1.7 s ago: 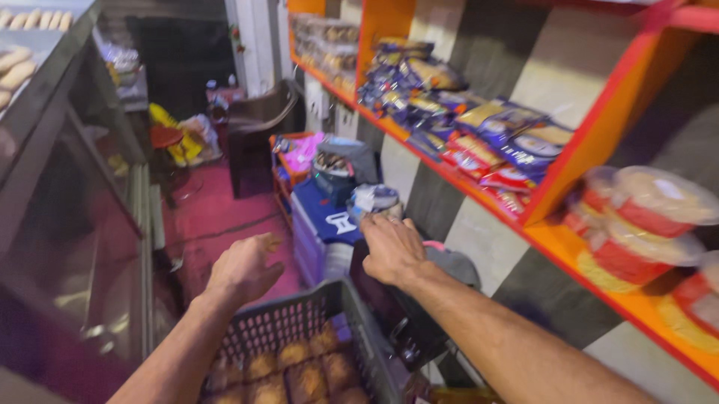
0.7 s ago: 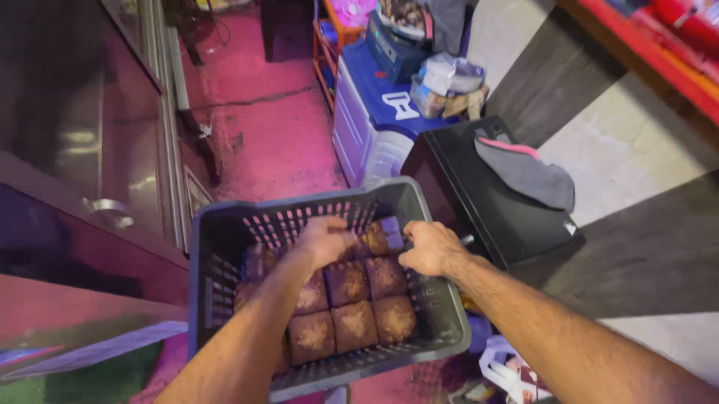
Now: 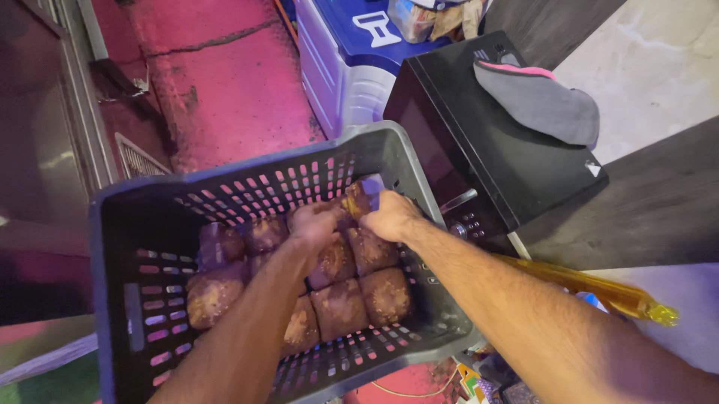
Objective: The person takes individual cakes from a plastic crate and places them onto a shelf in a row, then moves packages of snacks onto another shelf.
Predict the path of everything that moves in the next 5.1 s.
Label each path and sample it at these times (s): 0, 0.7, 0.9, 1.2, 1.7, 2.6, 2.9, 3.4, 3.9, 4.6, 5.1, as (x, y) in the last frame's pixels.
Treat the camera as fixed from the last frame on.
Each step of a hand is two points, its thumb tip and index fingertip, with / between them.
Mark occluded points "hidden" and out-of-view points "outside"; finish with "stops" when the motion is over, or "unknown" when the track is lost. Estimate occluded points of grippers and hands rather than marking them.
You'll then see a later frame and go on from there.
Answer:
square golden-brown cake with nuts: (362, 196) (366, 190) (363, 191) (349, 198) (344, 206) (352, 245) (344, 259) (337, 242) (339, 223) (389, 143) outside
left hand: (349, 209)/(337, 205) (365, 205)/(351, 212) (368, 204)/(355, 212) (367, 207)/(355, 217) (350, 223)/(336, 229) (342, 264)/(327, 216) (309, 235)/(313, 249) (303, 237)/(296, 234) (311, 207)/(295, 205) (384, 144)/(326, 106) outside
right hand: (360, 220)/(370, 211) (355, 217)/(368, 213) (355, 216)/(376, 193) (350, 217)/(365, 195) (350, 217)/(357, 201) (362, 225)/(375, 242) (351, 239)/(367, 252) (343, 239)/(357, 242) (338, 236)/(361, 199) (399, 161)/(432, 101) outside

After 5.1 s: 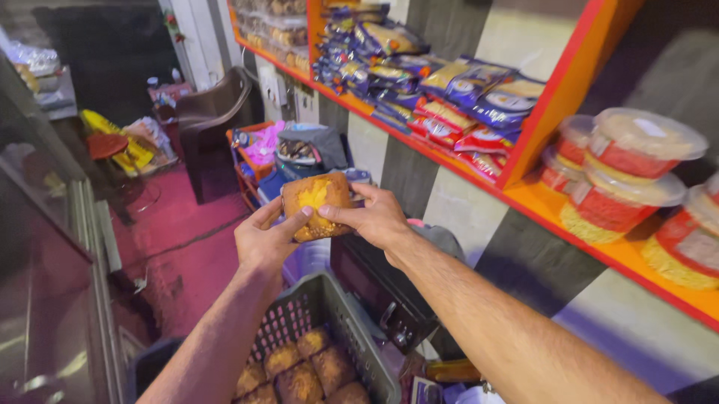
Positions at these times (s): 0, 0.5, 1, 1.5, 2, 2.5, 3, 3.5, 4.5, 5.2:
square golden-brown cake with nuts: (317, 205) (375, 107) outside outside outside outside outside outside outside outside
left hand: (309, 208)/(281, 199) (376, 105)/(336, 95) outside outside outside outside outside outside outside outside
right hand: (320, 210)/(343, 184) (376, 110)/(406, 83) outside outside unknown

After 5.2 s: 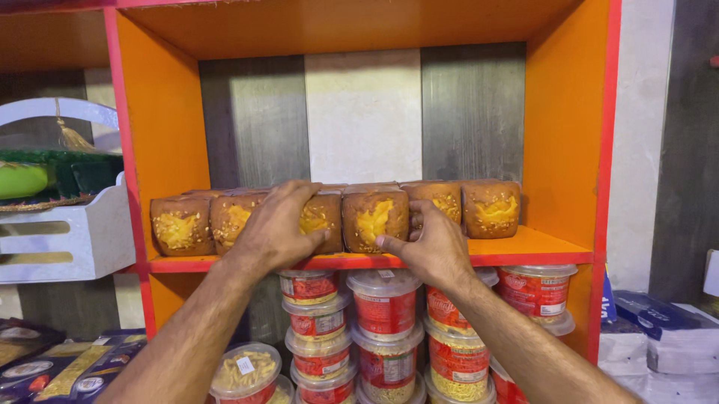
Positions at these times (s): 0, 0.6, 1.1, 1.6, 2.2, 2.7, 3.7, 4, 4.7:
square golden-brown cake with nuts: (375, 220) (341, 222) (337, 224) (333, 226) (333, 226) (333, 226) hidden hidden hidden
square golden-brown cake with nuts: (313, 221) (270, 228) (270, 228) (270, 228) (270, 228) (270, 228) hidden hidden hidden
left hand: (324, 234)/(322, 189) (257, 234)/(255, 194) (258, 240)/(253, 194) (239, 252)/(238, 206) (76, 356)/(86, 307) outside unknown
right hand: (377, 242)/(406, 208) (328, 243)/(349, 188) (328, 244)/(351, 192) (290, 253)/(287, 203) (148, 364)/(139, 316) outside outside unknown

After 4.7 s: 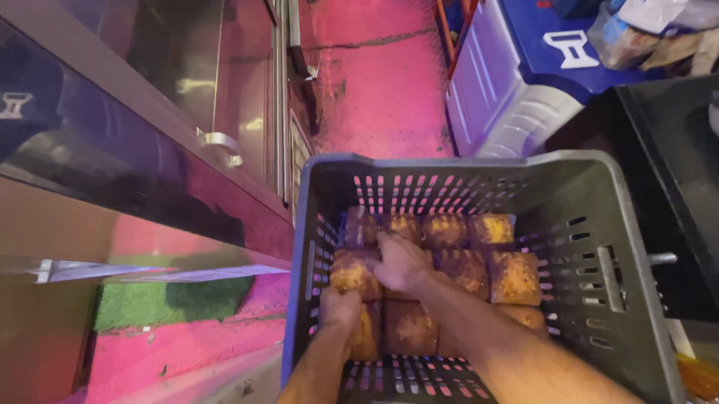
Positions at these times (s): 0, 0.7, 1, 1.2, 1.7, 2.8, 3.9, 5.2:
square golden-brown cake with nuts: (355, 275) (357, 270) (372, 257) (390, 253) (426, 274) (472, 271) hidden hidden
left hand: (353, 295)/(353, 289) (370, 284)/(356, 274) (373, 270)/(348, 253) (395, 262)/(351, 245) (409, 276)/(396, 267) (442, 263)/(427, 252) unknown
right hand: (368, 263)/(380, 251) (355, 263)/(373, 252) (370, 248)/(378, 250) (399, 239)/(406, 247) (449, 239)/(427, 250) (490, 279)/(494, 257) unknown

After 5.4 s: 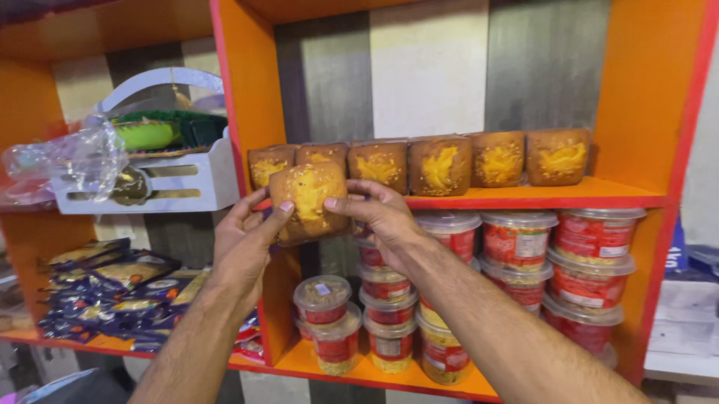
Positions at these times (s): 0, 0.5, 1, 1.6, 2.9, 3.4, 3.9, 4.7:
square golden-brown cake with nuts: (309, 202) (450, 162) (554, 160) (546, 161) (526, 164) (523, 163) (530, 163) (530, 169)
left hand: (293, 205)/(272, 188) (430, 168)/(402, 147) (546, 176)/(508, 148) (534, 191)/(510, 151) (499, 197)/(491, 165) (495, 201)/(481, 162) (480, 211)/(472, 175) (332, 260)/(327, 230)
right hand: (320, 204)/(338, 185) (467, 167)/(475, 149) (573, 175)/(584, 143) (551, 179)/(563, 149) (537, 183)/(549, 156) (540, 183)/(549, 156) (560, 160)/(571, 137) (367, 259)/(361, 244)

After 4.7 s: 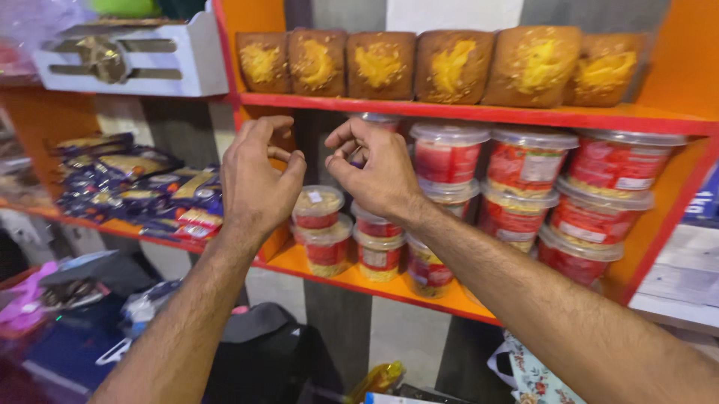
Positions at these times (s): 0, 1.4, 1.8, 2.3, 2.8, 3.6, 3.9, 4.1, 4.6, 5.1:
left hand: (297, 157)/(292, 123) outside outside outside outside outside outside outside outside outside
right hand: (332, 160)/(328, 143) outside outside outside outside outside outside outside outside outside

